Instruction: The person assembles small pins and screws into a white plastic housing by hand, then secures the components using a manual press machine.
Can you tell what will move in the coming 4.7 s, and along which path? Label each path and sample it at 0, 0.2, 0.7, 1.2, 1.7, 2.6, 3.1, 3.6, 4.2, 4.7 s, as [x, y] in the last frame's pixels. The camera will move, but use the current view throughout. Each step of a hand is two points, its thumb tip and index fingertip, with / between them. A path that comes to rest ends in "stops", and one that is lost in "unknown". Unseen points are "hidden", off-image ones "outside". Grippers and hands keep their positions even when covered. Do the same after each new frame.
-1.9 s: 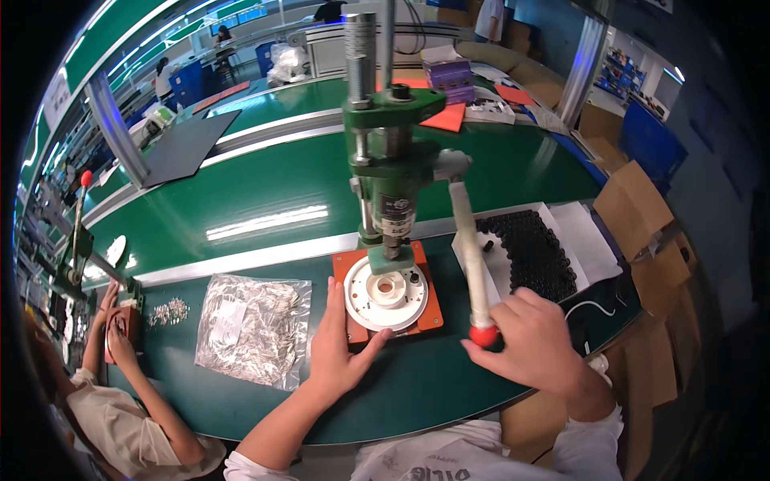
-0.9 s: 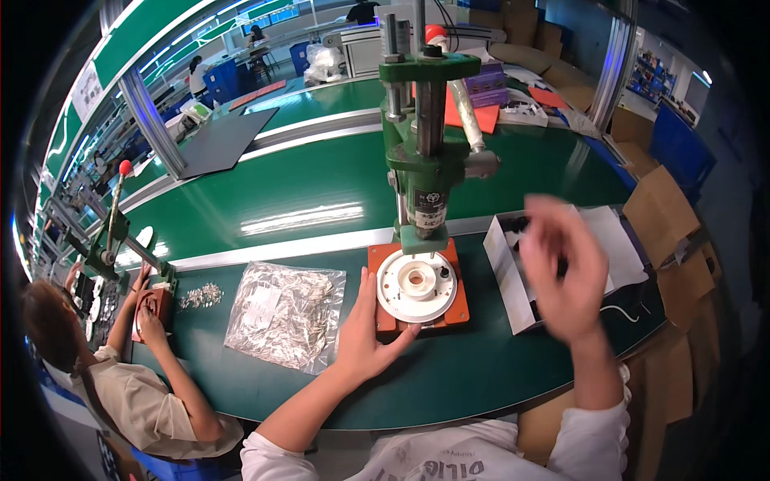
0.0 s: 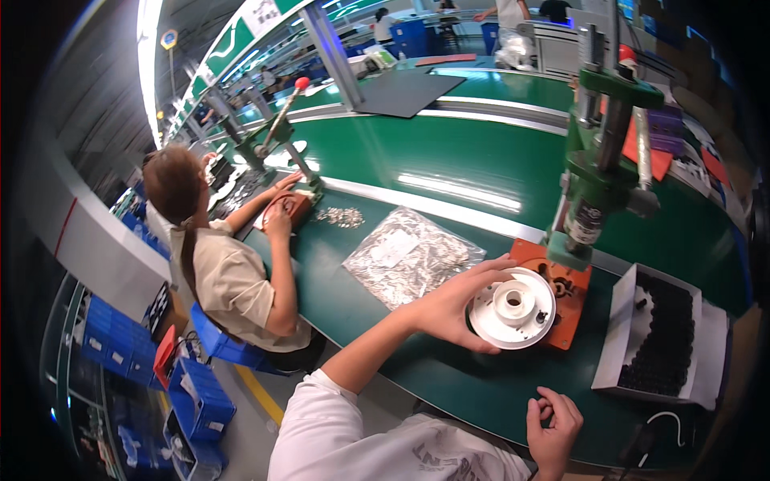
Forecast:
round white plastic housing: [511, 308] [443, 268] [378, 239] stops
round white plastic housing: hidden hidden hidden hidden hidden hidden hidden [668, 438] [501, 329] [487, 395]
left hand: [489, 348]/[515, 276] [442, 308]/[431, 241] [396, 256]/[361, 224] [397, 267]/[396, 259] [392, 282]/[387, 281] [375, 280]/[373, 272] [402, 298]/[405, 287] [509, 404]/[556, 372] [458, 288]/[519, 299] [489, 349]/[515, 386]
right hand: [532, 404]/[539, 395] [537, 400]/[541, 391] [535, 398]/[540, 389] [550, 408]/[552, 415] outside [592, 473]/[590, 478] [621, 474]/[621, 477] unknown

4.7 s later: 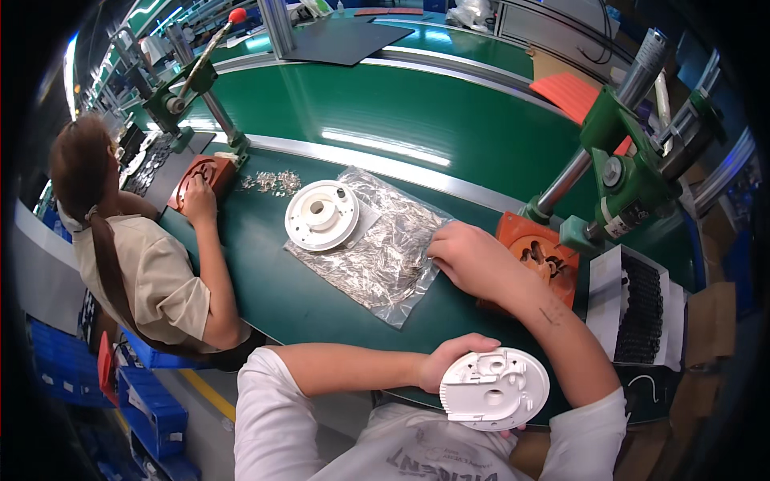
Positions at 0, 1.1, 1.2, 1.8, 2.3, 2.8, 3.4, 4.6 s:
round white plastic housing: [494, 388] [490, 366] [494, 380] [514, 365] [508, 353] [493, 333] stops
small metal pin: hidden hidden hidden [577, 376] [558, 364] [540, 353] [500, 363] [480, 370]
left hand: [484, 338]/[522, 375] [472, 314]/[528, 364] [464, 355]/[534, 366] [479, 423]/[535, 325] [458, 406]/[509, 314] [467, 371]/[517, 296] [455, 329]/[520, 300] [470, 368]/[514, 291]
right hand: [436, 254]/[435, 251] [453, 267]/[451, 261] [462, 279]/[461, 272] [559, 375]/[572, 367] [564, 382]/[567, 379] [539, 360]/[557, 360] [509, 377]/[521, 363] [484, 382]/[497, 372]

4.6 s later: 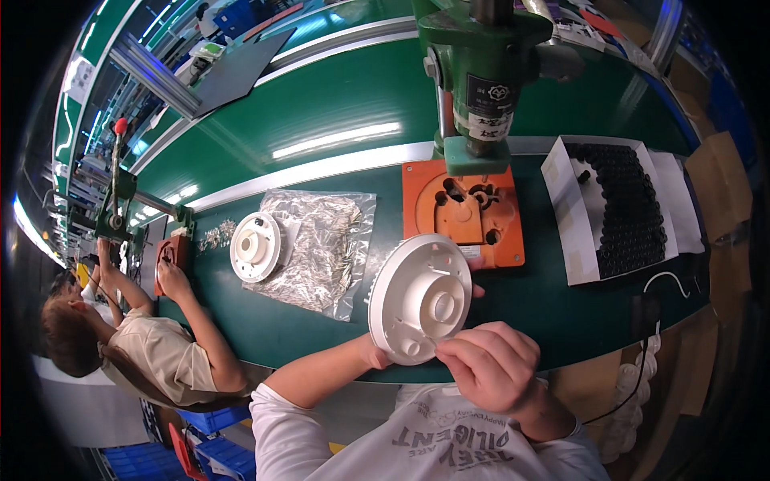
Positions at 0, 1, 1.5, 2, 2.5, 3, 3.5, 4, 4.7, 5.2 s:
round white plastic housing: [420, 299] [453, 337] [448, 389] [450, 380] [437, 357] [435, 331] [435, 322] [435, 313] stops
small metal pin: hidden hidden hidden hidden [372, 247] [486, 318] [450, 348] [454, 338] [457, 342] [456, 335]
left hand: [377, 354]/[451, 241] [433, 418]/[467, 260] [402, 392]/[510, 388] [415, 372]/[513, 375] [379, 344]/[515, 348] [351, 291]/[491, 325] unknown
right hand: [442, 352]/[447, 340] [500, 366]/[512, 345] [358, 245]/[363, 241] [361, 245]/[366, 244] [392, 249]/[388, 243] [510, 330]/[509, 317] [469, 366]/[468, 353] [466, 346]/[470, 340] [469, 350]/[474, 346] [471, 348]/[466, 333]

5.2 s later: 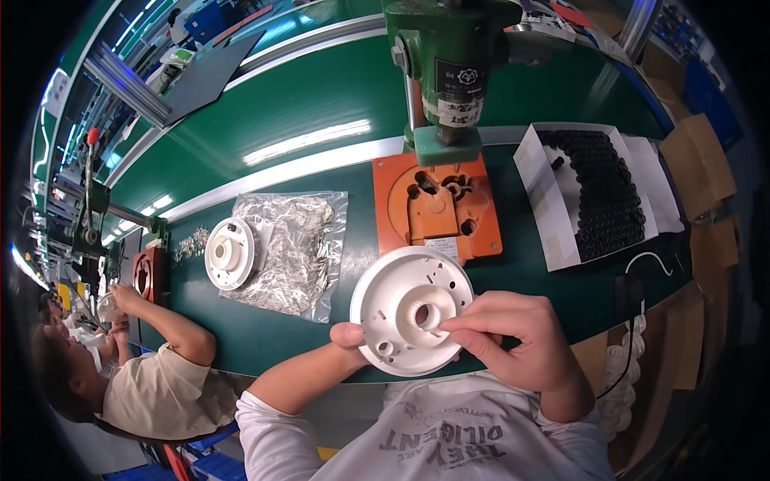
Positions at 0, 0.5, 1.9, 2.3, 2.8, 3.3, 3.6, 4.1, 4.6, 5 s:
round white plastic housing: [411, 311] [406, 313] [434, 215] [434, 215] [430, 213] [429, 213] [439, 205] stops
left hand: [357, 333]/[434, 256] [417, 391]/[402, 233] [444, 262]/[405, 186] [441, 268]/[408, 186] [428, 276]/[408, 183] [441, 268]/[406, 185] [453, 259]/[406, 178] [460, 252]/[419, 180] [454, 247]/[411, 172] [452, 274]/[427, 199]
right hand: [453, 342]/[446, 327] [437, 385]/[423, 363] [486, 266]/[483, 243] [489, 269]/[478, 240] [488, 278]/[478, 251] [491, 281]/[484, 258] [492, 277]/[487, 255] [507, 271]/[493, 255] [502, 256]/[491, 239] [500, 264]/[504, 261]

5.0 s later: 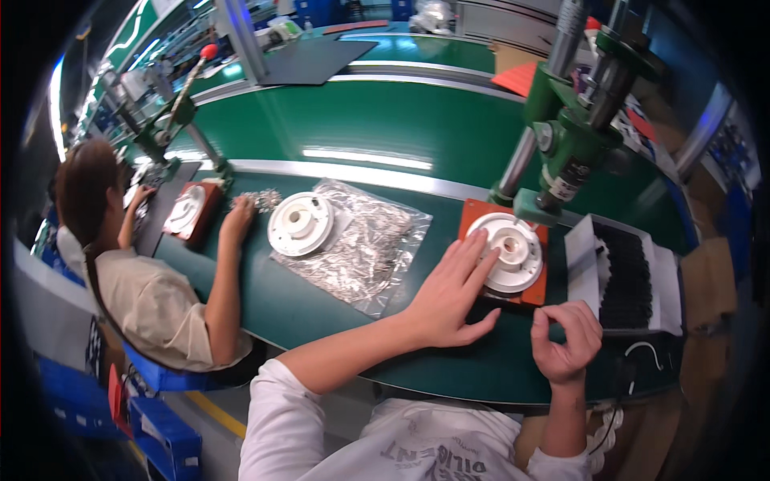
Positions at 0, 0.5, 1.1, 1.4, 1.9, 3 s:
right hand: [539, 310]/[544, 307] [618, 263]/[622, 251] [546, 255]/[546, 239] [528, 257]/[529, 245] [526, 257]/[531, 238] [506, 347]/[515, 337]

